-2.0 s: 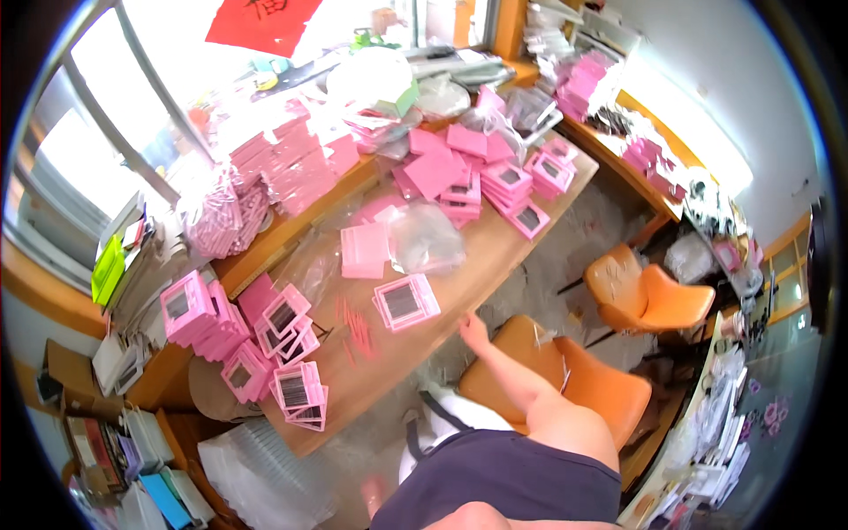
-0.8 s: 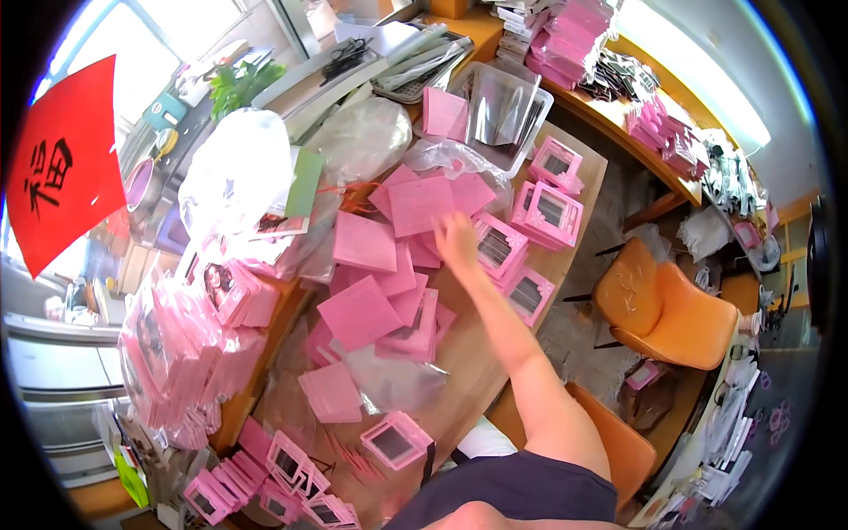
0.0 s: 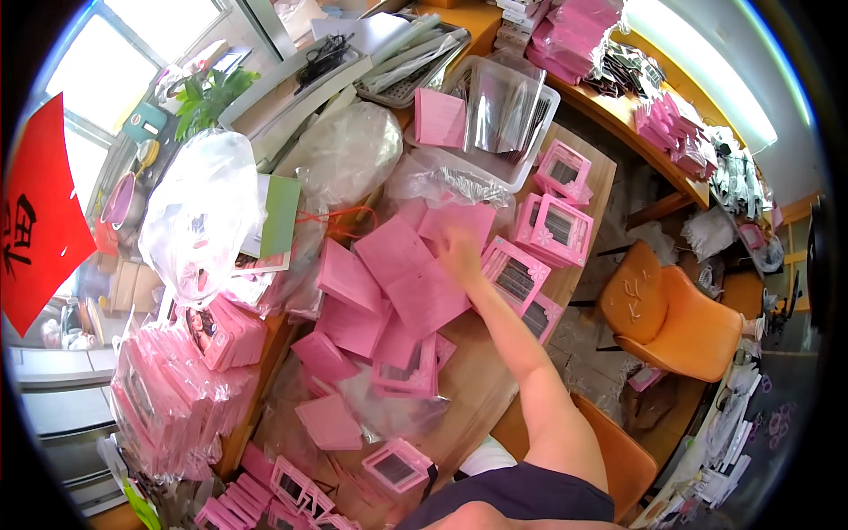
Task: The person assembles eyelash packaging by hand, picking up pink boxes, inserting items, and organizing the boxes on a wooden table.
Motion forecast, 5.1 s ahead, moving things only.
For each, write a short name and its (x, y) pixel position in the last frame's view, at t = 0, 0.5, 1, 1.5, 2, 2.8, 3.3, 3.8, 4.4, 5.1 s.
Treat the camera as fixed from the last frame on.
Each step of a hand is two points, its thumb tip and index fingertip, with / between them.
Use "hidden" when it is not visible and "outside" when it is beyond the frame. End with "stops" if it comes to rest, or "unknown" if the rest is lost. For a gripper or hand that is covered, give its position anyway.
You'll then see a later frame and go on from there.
bunch of pink tubes: hidden hidden hidden hidden (498, 320) (473, 442) (493, 432) (498, 431) (375, 506) outside
pink eyelash tray: (396, 466) (396, 466) (396, 466) (396, 466) (400, 465) (445, 432) stops
pink eyelash tray: hidden hidden hidden hidden hidden (403, 463) (419, 465) (462, 396) (460, 430) (460, 430)
flat pink box lid: (457, 228) (432, 284) stops
crumpled clear plastic bag: (448, 182) (457, 186) (458, 183) (449, 182) (439, 217) stops
left hand: (388, 478)/(392, 482) (386, 477)/(390, 480) (413, 495)/(419, 496) (428, 495)/(434, 496) (411, 474)/(416, 475) (426, 454)/(444, 457) (438, 461)/(447, 454) (473, 409)/(482, 410) (382, 527)/(372, 521) outside
right hand: (435, 241)/(442, 225) (437, 192)/(439, 189) (420, 194)/(423, 191) (447, 173)/(453, 172) (490, 315)/(484, 313) (463, 438)/(457, 427) (487, 426)/(480, 422) (489, 429)/(481, 425) (365, 511)/(360, 504) outside

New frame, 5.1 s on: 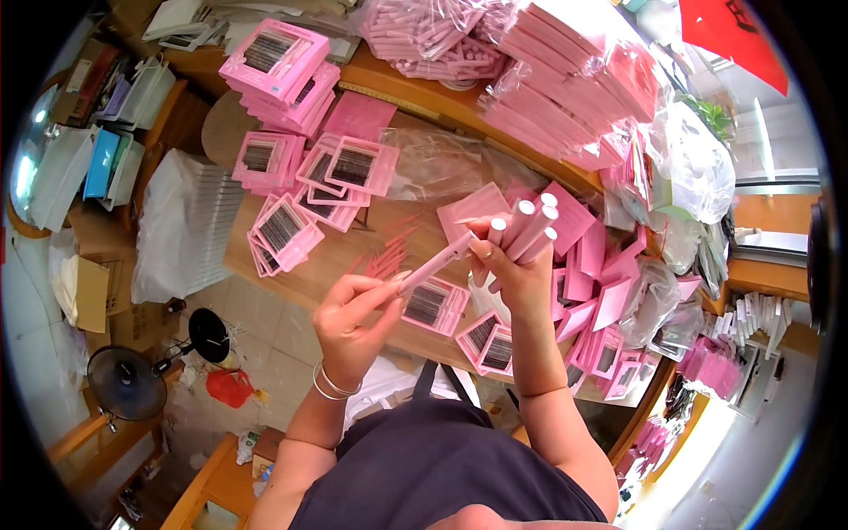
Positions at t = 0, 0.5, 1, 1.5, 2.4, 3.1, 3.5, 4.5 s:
bunch of pink tubes: (526, 229) (437, 203) (472, 178) (496, 194) (482, 233) (480, 292) (500, 278) (483, 274)
pink eyelash tray: (360, 166) (360, 166) (361, 162) (392, 191) (376, 225) (427, 302) (438, 316) (438, 316)
pink eyelash tray: (325, 167) (325, 167) (325, 167) (325, 167) (325, 167) (325, 167) (337, 166) (377, 274)
left hand: (395, 298)/(395, 280) (341, 226)/(361, 231) (377, 195)/(388, 203) (382, 225)/(383, 225) (383, 274)/(380, 258) (413, 311)/(405, 308) (328, 180)/(319, 191) (339, 242)/(334, 238)
right hand: (476, 238)/(474, 226) (400, 230)/(399, 222) (448, 186)/(451, 192) (471, 185)/(472, 191) (447, 235)/(455, 231) (463, 301)/(471, 299) (488, 282)/(495, 287) (473, 264)/(454, 269)

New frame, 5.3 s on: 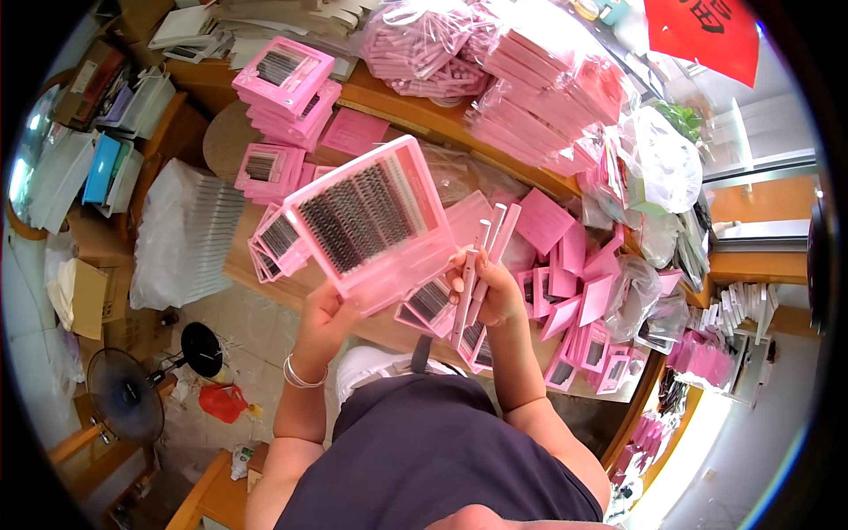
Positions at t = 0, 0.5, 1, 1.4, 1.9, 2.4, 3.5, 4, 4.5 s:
bunch of pink tubes: (484, 265) (538, 259) (538, 282) (489, 295) (472, 275) (483, 275) (514, 256) (490, 260) (485, 245)
pink eyelash tray: (372, 225) (384, 232) (423, 221) (425, 212) (427, 266) (443, 289) stops
pink eyelash tray: (340, 184) (340, 184) (340, 184) (340, 184) (340, 184) (318, 196) (402, 214) (398, 219) (405, 237)
left hand: (357, 293)/(366, 273) (358, 287)/(366, 274) (362, 305)/(380, 299) (391, 301)/(393, 285) (401, 303)/(400, 294) (340, 203)/(347, 211) (381, 289)/(380, 269) (396, 280)/(394, 263) (407, 281)/(404, 269)
right hand: (482, 256)/(453, 259) (531, 253)/(504, 242) (485, 290)/(477, 277) (463, 297)/(458, 283) (454, 288)/(463, 288) (479, 282)/(487, 284) (475, 257)/(475, 240) (445, 265)/(450, 250) (455, 254)/(459, 257)

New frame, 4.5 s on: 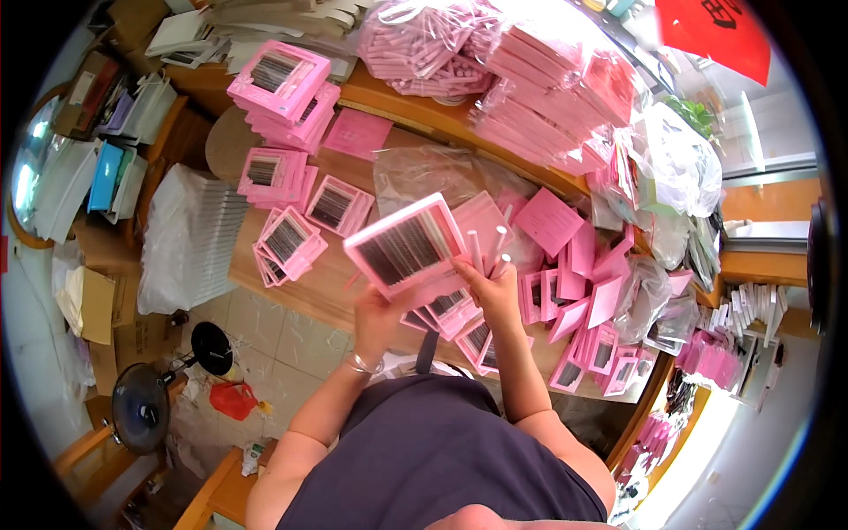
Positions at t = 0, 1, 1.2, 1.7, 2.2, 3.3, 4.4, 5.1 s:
bunch of pink tubes: (490, 254) (473, 274) (466, 260) (457, 273) (503, 284) (388, 241) (377, 217) (463, 228)
pink eyelash tray: (407, 249) (449, 300) stops
pink eyelash tray: (338, 207) (338, 207) (338, 207) (326, 187) (370, 170) (294, 237) (255, 242) (126, 382)
left hand: (411, 290)/(408, 277) (352, 216)/(348, 224) (349, 210)/(346, 219) (354, 207)/(351, 219) (337, 219)/(338, 219) (305, 258)/(310, 255) (300, 254)/(303, 249) (364, 268)/(362, 256)
right hand: (460, 264)/(463, 265) (471, 262)/(455, 262) (458, 253)/(438, 252) (457, 263)/(433, 263) (502, 288)/(475, 269) (375, 248)/(371, 247) (369, 220)/(363, 220) (421, 227)/(424, 210)

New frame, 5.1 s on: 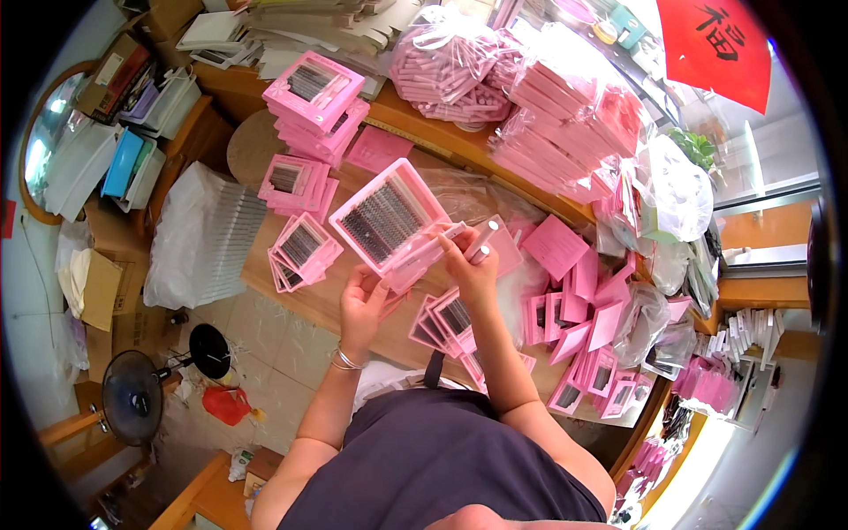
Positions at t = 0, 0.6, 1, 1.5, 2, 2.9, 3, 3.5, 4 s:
bunch of pink tubes: (480, 244) (480, 255) (491, 271) (522, 304) (469, 294) (448, 304) (449, 303) (461, 326) (470, 326)
pink eyelash tray: (394, 224) (427, 225) (424, 266) (458, 314) stops
pink eyelash tray: (305, 246) (305, 246) (305, 246) (305, 246) (306, 246) (296, 251) (299, 253) (388, 233) (431, 243)
left hand: (385, 277)/(382, 266) (390, 269)/(391, 269) (390, 289)/(395, 290) (315, 262)/(307, 272) (299, 271)/(299, 284) (290, 273)/(287, 277) (293, 272)/(292, 274) (342, 264)/(343, 254) (383, 277)/(379, 258)
right hand: (441, 241)/(444, 225) (454, 245)/(459, 233) (469, 279)/(467, 280) (510, 301)/(517, 299) (474, 277)/(455, 280) (457, 283)/(441, 284) (464, 284)/(445, 287) (481, 311)/(465, 299) (471, 290)/(445, 297)

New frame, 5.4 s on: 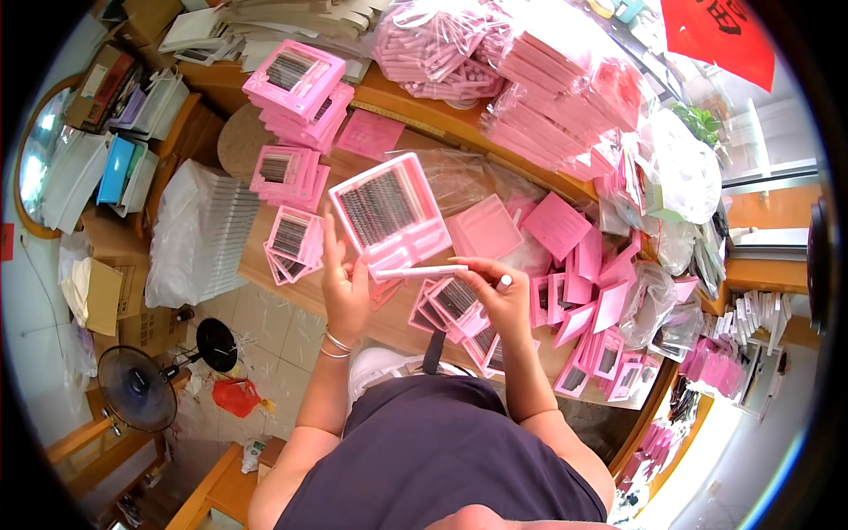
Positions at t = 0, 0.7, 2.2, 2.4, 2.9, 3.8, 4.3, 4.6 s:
bunch of pink tubes: (490, 277) (501, 273) (440, 286) (418, 271) (428, 303) hidden hidden hidden
pink eyelash tray: (390, 216) (412, 229) (453, 294) stops
pink eyelash tray: (294, 236) (294, 236) (310, 226) (286, 232) (364, 214) (414, 232) (413, 247) (367, 233)
left hand: (365, 256)/(331, 218) (400, 273)/(374, 237) (316, 249)/(315, 255) (300, 253)/(296, 256) (340, 258)/(318, 242) (399, 281)/(390, 263) (399, 283)/(394, 272) (362, 255)/(359, 251)
right hand: (463, 274)/(460, 263) (464, 264)/(465, 256) (431, 277)/(423, 271) (430, 262)/(400, 254) (432, 314)/(411, 285) (430, 280)/(434, 266) (457, 265)/(455, 261) (444, 289)/(451, 279)

